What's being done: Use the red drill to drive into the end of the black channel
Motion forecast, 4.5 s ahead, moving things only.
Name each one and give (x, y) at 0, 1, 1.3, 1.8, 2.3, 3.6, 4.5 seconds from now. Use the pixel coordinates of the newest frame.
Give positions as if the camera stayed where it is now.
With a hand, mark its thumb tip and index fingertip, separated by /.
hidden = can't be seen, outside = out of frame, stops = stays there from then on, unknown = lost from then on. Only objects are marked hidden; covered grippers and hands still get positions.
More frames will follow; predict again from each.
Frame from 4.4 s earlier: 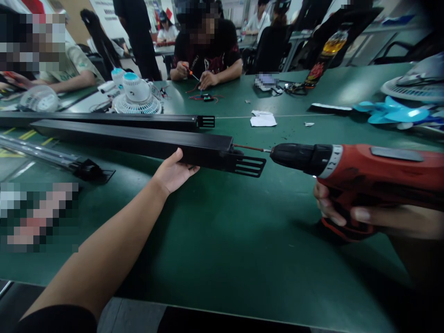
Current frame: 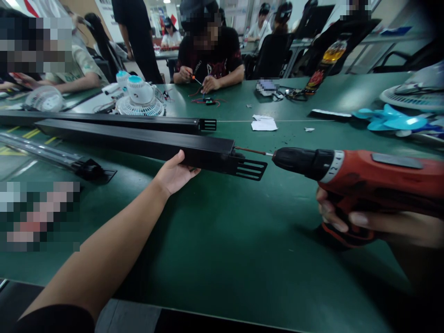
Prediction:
right hand: (354, 219)/(322, 194) (363, 211)/(333, 200) (369, 210)/(328, 195) (367, 209)/(327, 195) (366, 205)/(324, 196) (358, 207)/(323, 200) (359, 210)/(325, 198)

